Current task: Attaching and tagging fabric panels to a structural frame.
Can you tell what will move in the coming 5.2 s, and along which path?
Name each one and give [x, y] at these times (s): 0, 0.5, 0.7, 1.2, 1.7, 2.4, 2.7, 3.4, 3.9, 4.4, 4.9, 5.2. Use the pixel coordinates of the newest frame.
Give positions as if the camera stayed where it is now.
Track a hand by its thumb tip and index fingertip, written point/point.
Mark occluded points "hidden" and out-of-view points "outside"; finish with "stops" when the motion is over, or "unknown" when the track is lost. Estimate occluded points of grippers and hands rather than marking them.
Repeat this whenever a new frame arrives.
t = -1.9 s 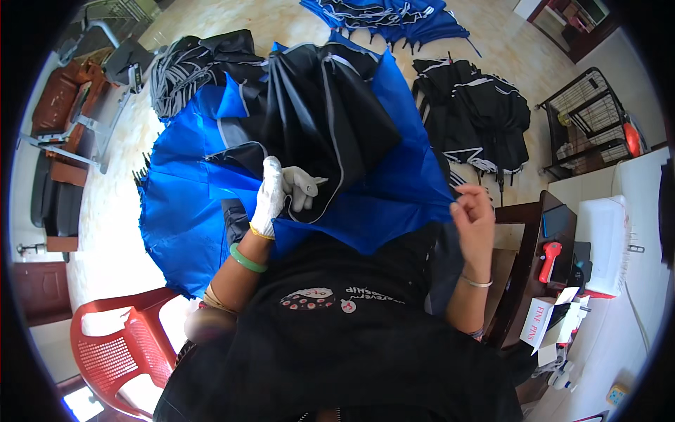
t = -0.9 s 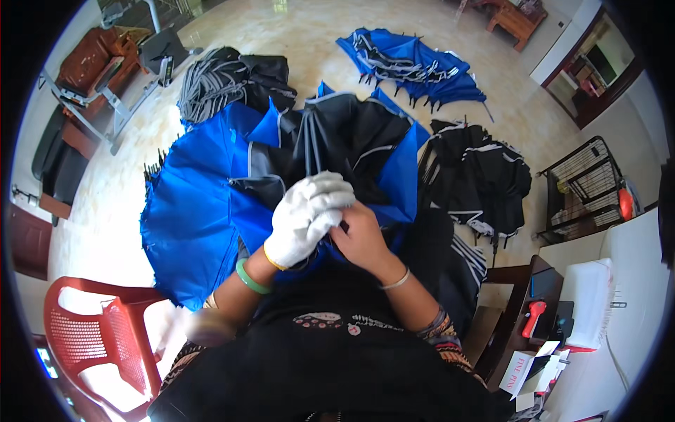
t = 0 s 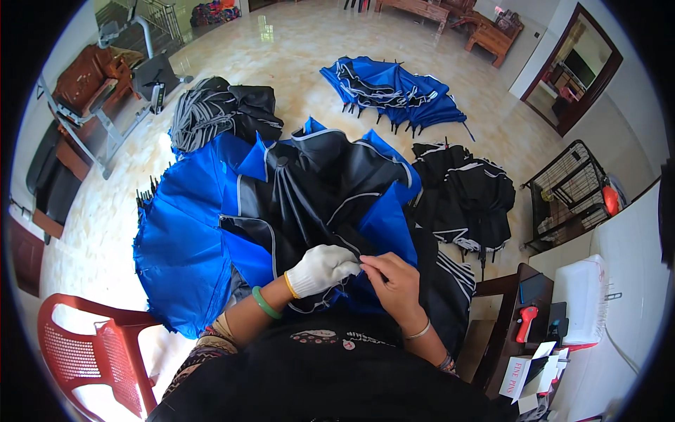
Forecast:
blue and black double-layer umbrella: [322, 200] [322, 207] [323, 206] [325, 210] [326, 211] [323, 215] [322, 217] [322, 227] [327, 229] [328, 223] [458, 247] [461, 280]
left hand: [356, 266]/[352, 267] [356, 271]/[353, 274] [358, 270]/[355, 274] [365, 288]/[360, 285] [361, 275]/[358, 275] [363, 288]/[358, 287] [368, 306]/[360, 303] [367, 329]/[363, 325] [369, 331]/[365, 323] [366, 330]/[364, 320] [301, 249]/[284, 215] [328, 308]/[327, 269]
right hand: [368, 267]/[364, 258] [371, 270]/[366, 264] [375, 271]/[369, 263] [382, 285]/[378, 277] [374, 289]/[371, 284] [377, 293]/[374, 284] [380, 320]/[374, 298] [276, 243]/[281, 229] [280, 250]/[285, 235] [294, 238]/[299, 236] [490, 219]/[482, 215] [527, 308]/[525, 298]

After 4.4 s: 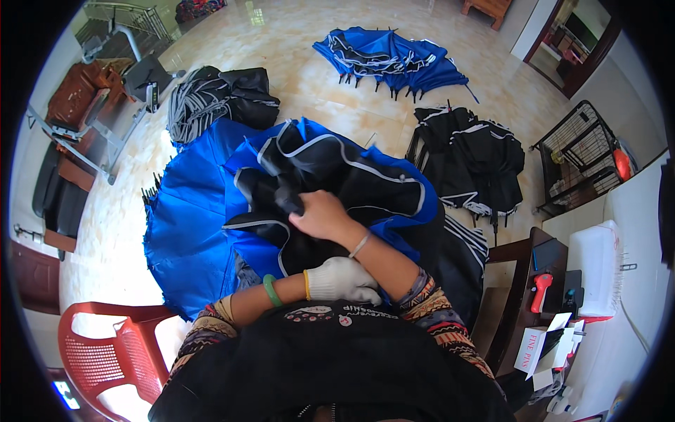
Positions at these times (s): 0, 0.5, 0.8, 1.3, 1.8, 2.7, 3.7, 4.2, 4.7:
blue and black double-layer umbrella: [327, 195] [466, 212] [470, 247] [328, 51] [278, 26] outside [294, 164] [317, 195] [337, 153]
left hand: [373, 303]/[371, 293] [299, 223]/[277, 191] [332, 283]/[329, 242] [324, 173]/[328, 181] [324, 73]/[353, 82] outside [231, 192]/[222, 178] [239, 231]/[226, 186] [248, 16]/[251, 14]
right hand: [293, 213]/[299, 210] [498, 182]/[490, 178] [540, 277]/[538, 267] [473, 204]/[457, 198] [352, 161]/[333, 180] [369, 252]/[367, 267] [399, 216]/[387, 213] [384, 255]/[378, 243] [444, 45]/[420, 51]

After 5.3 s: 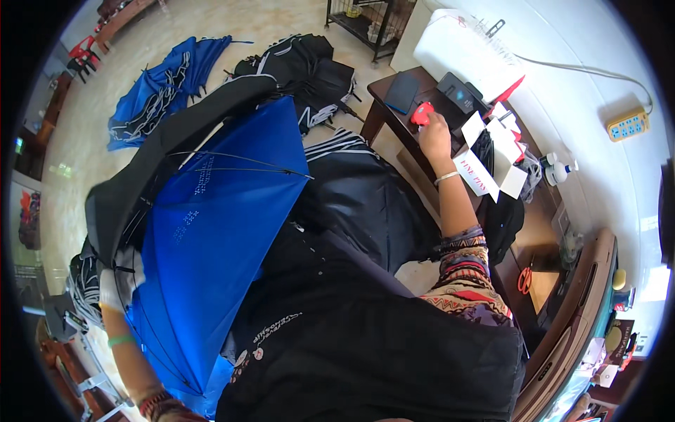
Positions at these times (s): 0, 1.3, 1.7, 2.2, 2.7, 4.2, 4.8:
blue and black double-layer umbrella: [200, 216] [186, 256] [187, 242] [192, 237] [190, 241] [182, 257] [173, 267]
red tagging gun: [423, 115] [174, 228] [174, 232] [182, 244] [181, 247] [161, 248] [198, 292]
left hand: [117, 254]/[128, 255] [139, 253]/[146, 254] [161, 263]/[168, 266] [167, 266]/[174, 269] [161, 265]/[170, 272] [121, 274]/[133, 269] [177, 314]/[177, 322]
right hand: [422, 122]/[424, 114] [172, 225]/[171, 225] [168, 233]/[162, 235] [181, 255]/[177, 251] [179, 257]/[175, 254] [160, 255]/[154, 251] [205, 305]/[196, 301]

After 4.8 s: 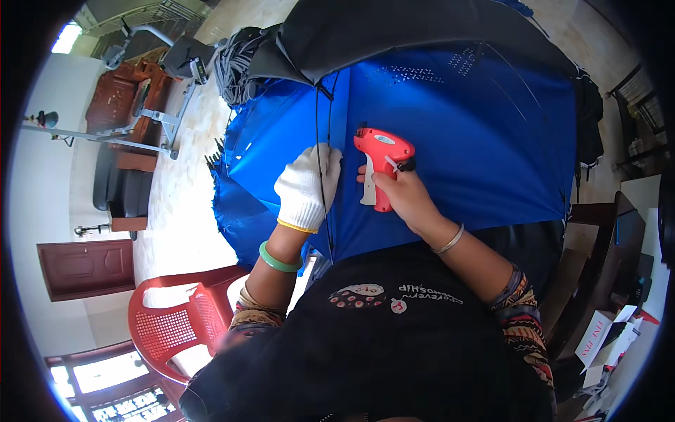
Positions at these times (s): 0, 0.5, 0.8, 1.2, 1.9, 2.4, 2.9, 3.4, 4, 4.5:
blue and black double-layer umbrella: [406, 121] [397, 119] [394, 126] [395, 126] [323, 88] [323, 88] [323, 88] [401, 82] [385, 152] [407, 111]
red tagging gun: [381, 160] [381, 165] [372, 174] [378, 174] [457, 172] [576, 223] [589, 237] [590, 151] [419, 261] [460, 232]
left hand: [337, 152]/[327, 157] [334, 158]/[326, 162] [331, 171]/[321, 176] [331, 173]/[322, 177] [279, 153]/[274, 136] [467, 304]/[486, 299] [454, 296]/[479, 288] [420, 133]/[431, 125] [327, 43]/outside [214, 37]/[196, 42]
right hand: [372, 176]/[364, 162] [372, 178]/[364, 166] [361, 186]/[355, 175] [364, 188]/[359, 179] [450, 187]/[432, 193] [578, 216]/[571, 205] [588, 233]/[581, 223] [592, 138]/[576, 123] [419, 274]/[410, 252] [444, 253]/[439, 239]

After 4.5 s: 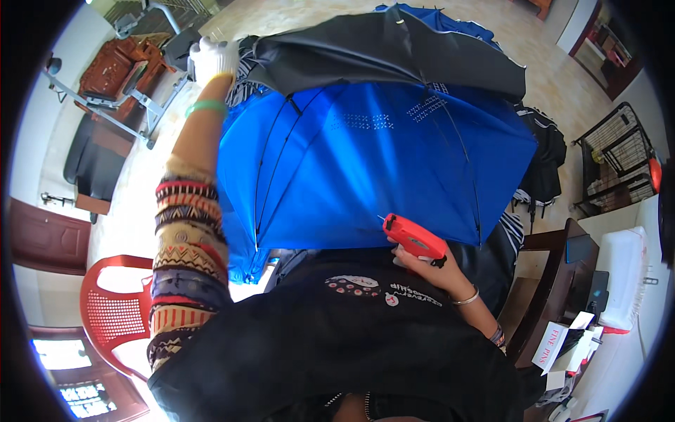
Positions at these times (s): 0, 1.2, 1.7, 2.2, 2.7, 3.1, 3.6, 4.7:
blue and black double-layer umbrella: [374, 137] [374, 141] [381, 145] [381, 143] [381, 141] [376, 132] [363, 138] [361, 135]
red tagging gun: [415, 238] [358, 127] [351, 135] [353, 134] [352, 134] [363, 111] [352, 162] [347, 174]
left hand: [224, 39]/[207, 39] [322, 126]/[323, 131] [325, 126]/[322, 131] [326, 127]/[325, 133] [333, 126]/[332, 131] [303, 82]/[309, 89] [309, 169]/[299, 172] [313, 178]/[304, 178]
right hand: [399, 256]/[395, 245] [350, 123]/[344, 120] [340, 137]/[338, 131] [341, 136]/[339, 129] [337, 136]/[332, 131] [358, 108]/[348, 104] [346, 170]/[337, 167] [336, 180]/[333, 176]

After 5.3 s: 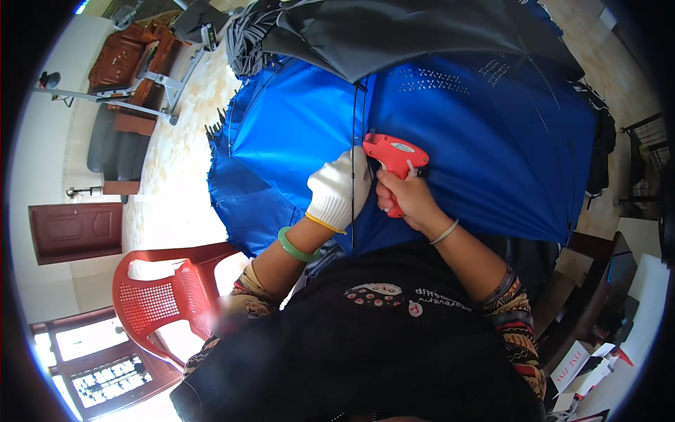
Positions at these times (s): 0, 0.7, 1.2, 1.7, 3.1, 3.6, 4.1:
blue and black double-layer umbrella: [411, 121] [438, 124] [456, 136] [435, 100] [423, 113] stops
red tagging gun: [395, 164] [574, 203] [409, 266] [442, 240] [402, 103] stops
left hand: [364, 166]/[356, 167] [273, 134]/[281, 121] [500, 60]/[508, 2] outside [367, 102]/[365, 107] [365, 103]/[362, 107] [374, 100]/[371, 109]
right hand: [376, 176]/[372, 173] [572, 201]/[570, 184] [411, 279]/[399, 260] [424, 263]/[416, 240] [391, 102]/[387, 95] [387, 105]/[383, 97] [383, 103]/[380, 96]

